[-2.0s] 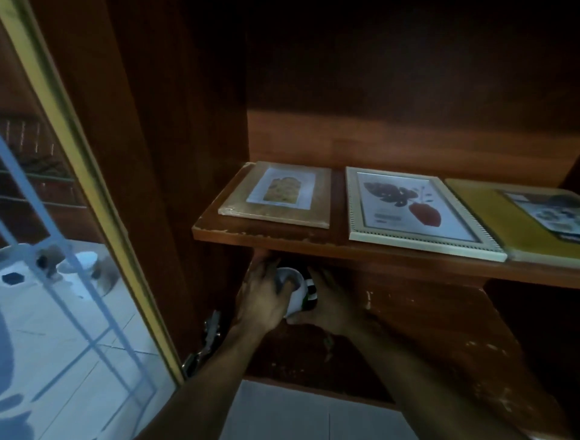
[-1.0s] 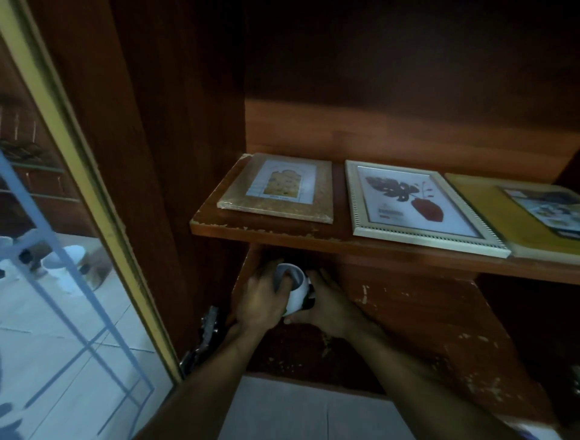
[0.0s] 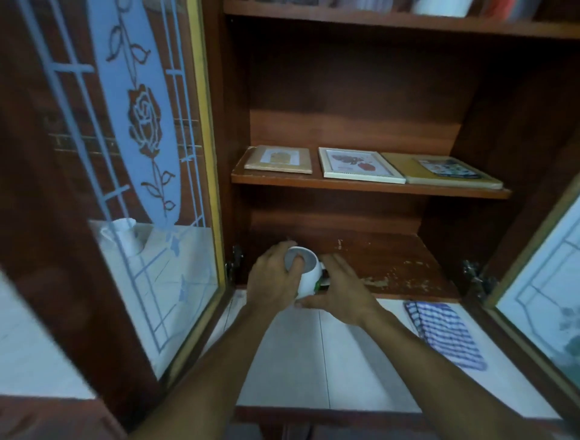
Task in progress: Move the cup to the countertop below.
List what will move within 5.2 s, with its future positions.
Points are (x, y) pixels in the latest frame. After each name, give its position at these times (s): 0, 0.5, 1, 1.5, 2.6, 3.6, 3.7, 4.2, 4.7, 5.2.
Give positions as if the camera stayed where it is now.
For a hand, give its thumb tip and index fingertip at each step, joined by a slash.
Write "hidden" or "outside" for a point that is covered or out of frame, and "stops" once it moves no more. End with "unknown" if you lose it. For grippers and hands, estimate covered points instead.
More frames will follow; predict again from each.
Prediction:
white mug with green logo: (304, 271) (294, 339) (213, 436) outside outside (76, 249) (88, 242) (151, 230) (186, 235) (189, 240)
left hand: (300, 253)/(297, 245) (285, 315)/(288, 294) (201, 389)/(228, 339) outside outside (79, 227)/(95, 223) (90, 221)/(105, 218) (151, 215)/(161, 213) (180, 223)/(190, 220) (186, 229)/(195, 225)
right hand: (292, 305)/(309, 262) (274, 394)/(305, 316) outside/(236, 385) outside outside (48, 275)/(97, 240) (61, 267)/(110, 234) (128, 250)/(166, 228) (172, 256)/(201, 234) (170, 259)/(204, 240)

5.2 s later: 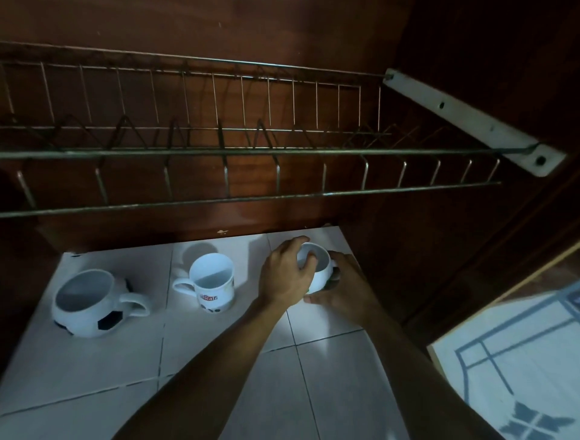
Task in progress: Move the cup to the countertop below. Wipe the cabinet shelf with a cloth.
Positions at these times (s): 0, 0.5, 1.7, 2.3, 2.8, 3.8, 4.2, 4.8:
white mug with green logo: (314, 268) (314, 267) (324, 291) stops
left hand: (311, 254)/(308, 242) (316, 255)/(305, 236) (274, 319)/(269, 281) outside/(218, 381) outside unknown
right hand: (300, 303)/(318, 258) (298, 302)/(319, 252) (295, 347)/(318, 265) outside/(299, 360) outside unknown

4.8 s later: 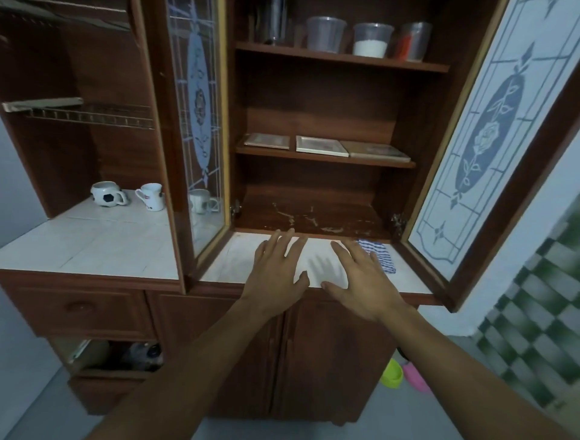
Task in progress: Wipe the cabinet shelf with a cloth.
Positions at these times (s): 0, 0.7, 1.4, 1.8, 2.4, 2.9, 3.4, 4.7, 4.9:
blue and white checked cloth: (379, 255) (379, 255) (379, 255) (373, 260) (371, 255) (358, 228) (359, 213) (346, 209) (321, 216)
left hand: (307, 268)/(303, 231) (358, 253)/(350, 226) (370, 248)/(361, 230) (365, 247)/(361, 240) (361, 248)/(360, 245) (345, 222)/(347, 216) (318, 215)/(317, 207) (306, 220)/(301, 217) (302, 219)/(296, 216)
right hand: (321, 276)/(332, 238) (367, 259)/(373, 234) (378, 255)/(380, 243) (377, 253)/(384, 245) (375, 245)/(373, 245) (356, 217)/(353, 221) (359, 207)/(355, 203) (340, 212)/(336, 213) (324, 219)/(315, 220)

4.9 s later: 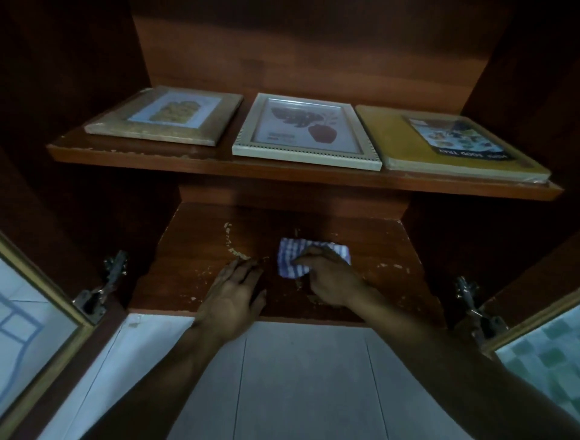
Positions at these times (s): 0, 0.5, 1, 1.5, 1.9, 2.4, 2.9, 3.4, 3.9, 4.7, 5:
blue and white checked cloth: (310, 257) (266, 255) (224, 265) (204, 256) (227, 207) (213, 274) (262, 278) (289, 282) (346, 283) (255, 291) (341, 292)
left hand: (265, 288)/(261, 262) (225, 296)/(221, 282) (180, 308)/(176, 299) (180, 318)/(173, 303) (191, 316)/(180, 292) (170, 326)/(169, 316) (220, 292)/(218, 268) (226, 292)/(225, 272) (265, 286)/(260, 264) (217, 294)/(214, 278) (228, 293)/(222, 271)
right hand: (314, 275)/(298, 269) (268, 275)/(254, 270) (229, 276)/(214, 280) (214, 271)/(199, 271) (222, 230)/(212, 210) (236, 272)/(224, 285) (279, 290)/(257, 289) (299, 298)/(281, 297) (351, 276)/(339, 278) (277, 290)/(260, 286) (356, 300)/(343, 289)

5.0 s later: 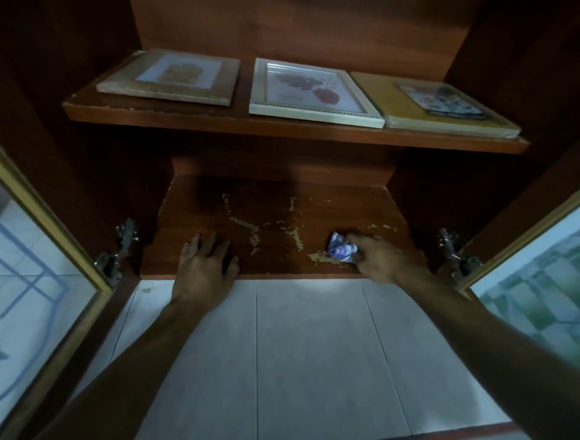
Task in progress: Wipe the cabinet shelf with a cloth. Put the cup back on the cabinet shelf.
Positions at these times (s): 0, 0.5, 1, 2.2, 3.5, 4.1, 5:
blue and white checked cloth: (343, 248) (379, 235) (365, 256) (401, 317) stops
left hand: (236, 256)/(227, 237) (272, 267)/(261, 253) (301, 265)/(289, 249) (395, 320)/(384, 298) (330, 252)/(327, 205) (313, 250)/(308, 186) (261, 430)/(263, 312)
right hand: (354, 256)/(341, 248) (378, 247)/(368, 227) (368, 242)/(352, 243) (413, 299)/(414, 290) (364, 265)/(381, 206) (347, 266)/(362, 189) outside/(346, 338)

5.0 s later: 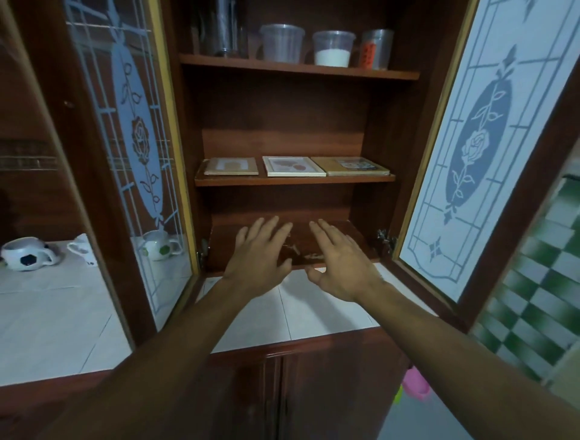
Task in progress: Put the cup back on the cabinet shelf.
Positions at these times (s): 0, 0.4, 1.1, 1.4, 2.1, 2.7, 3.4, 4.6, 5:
left hand: (292, 253)/(288, 217) (269, 287)/(263, 237) (98, 359)/(94, 278) outside/(4, 301) outside outside outside/(4, 242) (44, 260)/(39, 239) (38, 253)/(29, 227)
right hand: (303, 265)/(312, 218) (285, 304)/(294, 243) (109, 383)/(146, 286) outside/(27, 307) outside outside (11, 267)/(34, 234) (70, 249)/(97, 232) (67, 246)/(96, 229)

